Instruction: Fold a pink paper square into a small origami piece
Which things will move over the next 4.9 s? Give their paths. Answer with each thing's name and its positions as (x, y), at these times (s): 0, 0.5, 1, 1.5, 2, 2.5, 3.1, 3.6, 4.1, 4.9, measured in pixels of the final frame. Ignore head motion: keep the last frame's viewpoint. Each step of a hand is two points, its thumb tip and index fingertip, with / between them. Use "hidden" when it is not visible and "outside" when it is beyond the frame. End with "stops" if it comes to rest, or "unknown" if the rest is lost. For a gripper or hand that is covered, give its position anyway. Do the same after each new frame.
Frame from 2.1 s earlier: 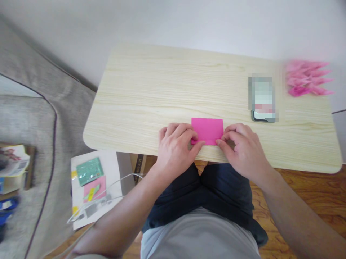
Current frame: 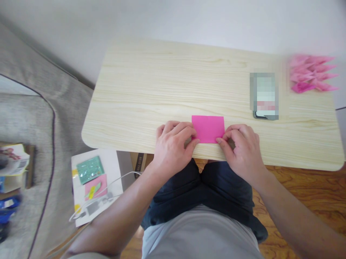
pink origami paper: (208, 129) (208, 130) (210, 131) (209, 130) (217, 146) (213, 141) (215, 142) (211, 139) (211, 146) (211, 142)
left hand: (198, 139)/(197, 138) (197, 140)/(203, 137) (197, 140)/(201, 135) (197, 140)/(201, 136) (198, 141)/(208, 146) (198, 154)/(205, 154) (202, 147)/(205, 139) (206, 160)/(206, 153) (203, 162)/(206, 159) (206, 143)/(205, 134)
right hand: (220, 140)/(224, 141) (232, 144)/(228, 139) (202, 162)/(205, 143) (209, 163)/(212, 142) (219, 167)/(216, 160) (212, 157)/(210, 155) (213, 142)/(214, 127) (214, 164)/(212, 151) (216, 161)/(213, 156) (217, 141)/(216, 139)

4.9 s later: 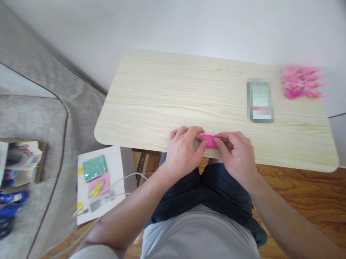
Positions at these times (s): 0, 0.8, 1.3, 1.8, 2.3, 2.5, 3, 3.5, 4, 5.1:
pink origami paper: (210, 141) (208, 141) (208, 142) (208, 143) (209, 144) (210, 144) (215, 142) (216, 136) stops
left hand: (206, 141)/(205, 133) (207, 141)/(204, 136) (207, 143)/(206, 137) (206, 145)/(205, 138) (203, 147)/(207, 139) (203, 148)/(207, 140) (211, 146)/(217, 136) (207, 143)/(212, 146) (207, 142)/(204, 143) (205, 139)/(209, 137)
right hand: (216, 140)/(215, 139) (213, 139)/(213, 138) (212, 140)/(215, 138) (215, 144)/(215, 138) (217, 151)/(215, 139) (219, 154)/(215, 140) (221, 148)/(223, 135) (217, 149)/(214, 143) (217, 144)/(218, 144) (218, 143)/(217, 135)

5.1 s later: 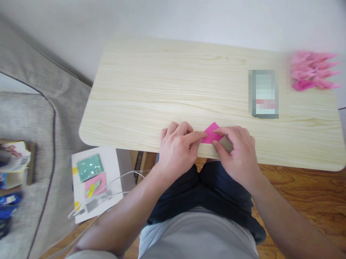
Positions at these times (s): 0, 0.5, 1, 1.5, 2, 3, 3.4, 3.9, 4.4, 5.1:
pink origami paper: (212, 134) (215, 143) (214, 146) (211, 146) (211, 145) (211, 143) (210, 143) (211, 145) (212, 147) (213, 147)
left hand: (202, 138)/(206, 136) (195, 141)/(209, 148) (200, 143)/(208, 148) (205, 148)/(208, 150) (209, 148)/(208, 151) (210, 150)/(208, 151) (210, 150)/(213, 145) (211, 151)/(212, 146) (203, 151)/(208, 150) (204, 153)/(208, 149)
right hand: (216, 142)/(215, 134) (226, 152)/(218, 143) (223, 156)/(217, 145) (219, 157)/(215, 153) (217, 149)/(218, 149) (216, 146)/(219, 149) (215, 146)/(217, 146) (222, 146)/(220, 146) (216, 163)/(216, 160) (211, 163)/(209, 160)

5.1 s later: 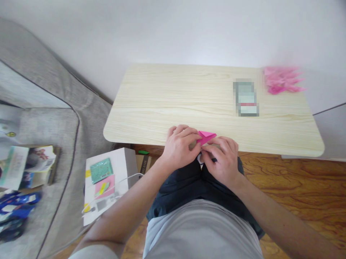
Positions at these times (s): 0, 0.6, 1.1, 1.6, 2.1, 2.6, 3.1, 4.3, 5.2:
pink origami paper: (206, 137) (201, 144) stops
left hand: (199, 142)/(202, 140) (200, 149)/(200, 145) (200, 150)/(199, 146) (199, 146)/(197, 149) (198, 145)/(198, 147) (198, 145)/(198, 147) (198, 146)/(198, 147) (193, 150)/(202, 149) (194, 151)/(199, 151)
right hand: (206, 150)/(203, 147) (208, 153)/(205, 146) (208, 151)/(205, 146) (208, 151)/(207, 146) (212, 148)/(212, 148) (215, 148)/(212, 147) (213, 146)/(213, 146) (213, 146)/(212, 146) (212, 152)/(210, 149)

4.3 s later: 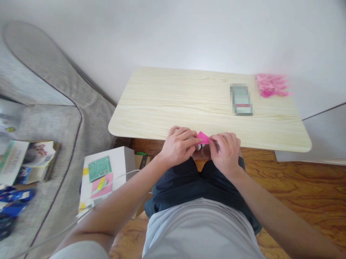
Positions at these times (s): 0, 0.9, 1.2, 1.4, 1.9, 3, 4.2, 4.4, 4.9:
pink origami paper: (203, 138) (203, 138) (205, 142) (205, 144) (208, 146) (208, 148) (221, 152) (221, 156) (227, 147)
left hand: (193, 144)/(202, 143) (194, 145)/(199, 145) (197, 144)/(199, 144) (199, 143)/(200, 141) (202, 143)/(201, 139) (215, 152)/(212, 144) (215, 155)/(220, 154) (215, 158)/(222, 155) (218, 150)/(218, 148)
right hand: (212, 140)/(211, 140) (211, 146)/(209, 143) (215, 143)/(212, 144) (218, 142)/(215, 141) (220, 143)/(221, 143) (223, 149)/(224, 149) (231, 153)/(226, 155) (233, 155)/(226, 156) (245, 154)/(237, 154)

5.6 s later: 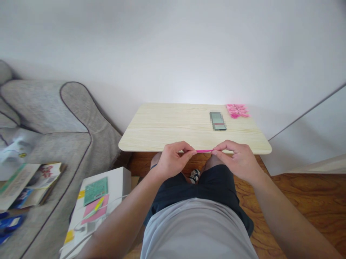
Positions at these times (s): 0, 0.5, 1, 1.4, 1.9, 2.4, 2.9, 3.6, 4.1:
left hand: (197, 152)/(195, 154) (202, 153)/(202, 152) (200, 150)/(201, 150) (200, 150)/(202, 151) (200, 150)/(202, 148) (202, 147)/(201, 142) (204, 149)/(204, 142) (196, 143)/(198, 140) (200, 144)/(198, 142)
right hand: (215, 152)/(214, 153) (213, 152)/(216, 152) (210, 148)/(208, 147) (211, 150)/(209, 147) (206, 152)/(204, 150) (204, 158)/(200, 148) (202, 164)/(196, 151) (211, 149)/(210, 142) (206, 149)/(203, 148)

